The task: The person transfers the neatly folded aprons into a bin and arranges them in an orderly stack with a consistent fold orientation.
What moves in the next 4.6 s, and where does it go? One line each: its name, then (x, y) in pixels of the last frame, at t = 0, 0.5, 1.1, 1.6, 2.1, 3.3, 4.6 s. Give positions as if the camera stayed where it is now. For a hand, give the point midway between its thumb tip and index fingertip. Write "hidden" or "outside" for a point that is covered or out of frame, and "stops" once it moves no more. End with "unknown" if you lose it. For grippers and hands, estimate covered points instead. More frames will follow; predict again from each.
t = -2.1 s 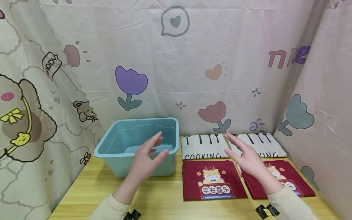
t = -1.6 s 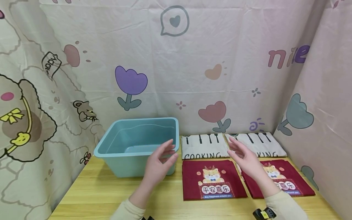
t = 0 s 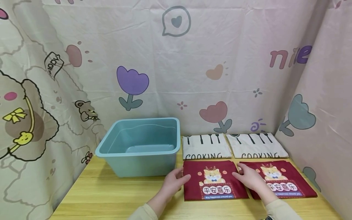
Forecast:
folded red apron with cartoon print: (215, 179) (215, 179) (214, 179) (214, 179) (215, 179) (225, 168) (220, 149)
left hand: (183, 173) (182, 174) (182, 173) (181, 175) (183, 177) (190, 163) (181, 143)
right hand: (233, 170) (233, 171) (234, 170) (235, 171) (235, 171) (249, 159) (246, 139)

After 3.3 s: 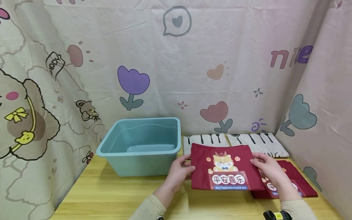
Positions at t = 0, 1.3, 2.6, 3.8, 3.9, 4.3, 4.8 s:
folded red apron with cartoon print: (225, 167) (221, 149) (176, 134) (150, 129) (149, 130) (145, 131) (144, 133)
left hand: (190, 162) (182, 143) (138, 128) (116, 125) (115, 125) (112, 127) (111, 129)
right hand: (250, 159) (247, 139) (203, 125) (175, 121) (174, 122) (169, 123) (166, 124)

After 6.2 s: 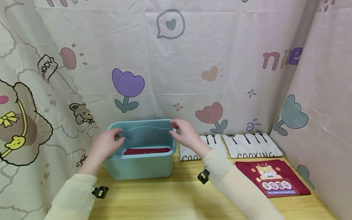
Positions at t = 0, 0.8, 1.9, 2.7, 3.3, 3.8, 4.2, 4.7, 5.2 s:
folded red apron with cartoon print: (272, 177) (272, 177) (272, 177) (272, 177) (272, 177) (271, 178) (266, 178) (250, 178) (235, 178)
left hand: (118, 136) (133, 141) (156, 155) (186, 167) (190, 174) (193, 174) (194, 175) (196, 175) (193, 173)
right hand: (166, 128) (184, 139) (216, 154) (237, 164) (251, 176) (251, 178) (246, 179) (230, 179) (216, 180)

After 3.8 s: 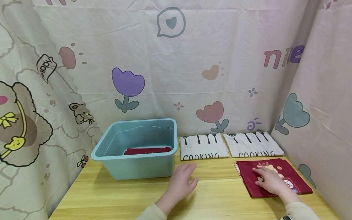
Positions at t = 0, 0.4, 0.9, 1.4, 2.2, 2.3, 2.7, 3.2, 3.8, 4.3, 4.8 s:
folded red apron with cartoon print: (273, 177) (268, 177) (251, 177) (236, 178) (223, 179) stops
right hand: (252, 177) (247, 178) (232, 179) (218, 179) (205, 180) (205, 179) (214, 171) (230, 168) (242, 171) (244, 173) (245, 173)

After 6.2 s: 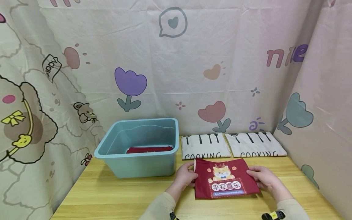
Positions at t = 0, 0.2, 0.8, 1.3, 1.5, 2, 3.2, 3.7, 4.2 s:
folded red apron with cartoon print: (225, 178) (225, 177) (226, 170) (229, 164) (230, 162) (229, 155) (195, 143) (180, 137) (166, 132)
left hand: (193, 170) (192, 169) (191, 161) (192, 155) (193, 153) (191, 145) (158, 134) (142, 129) (129, 124)
right hand: (245, 173) (245, 173) (246, 165) (252, 159) (254, 156) (254, 149) (221, 137) (206, 130) (194, 126)

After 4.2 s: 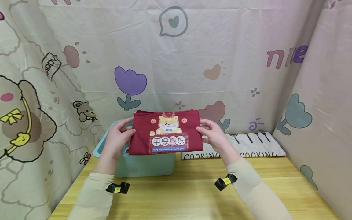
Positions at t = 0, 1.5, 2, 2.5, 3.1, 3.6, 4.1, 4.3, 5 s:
folded red apron with cartoon print: (166, 132) (144, 133) (143, 134) (147, 141) (154, 149) stops
left hand: (129, 123) (110, 125) (110, 127) (108, 127) (117, 128) (128, 131) (134, 135) (136, 137) (148, 144)
right hand: (194, 126) (167, 126) (164, 127) (167, 124) (170, 125) (176, 129) (183, 134) (186, 137) (197, 149)

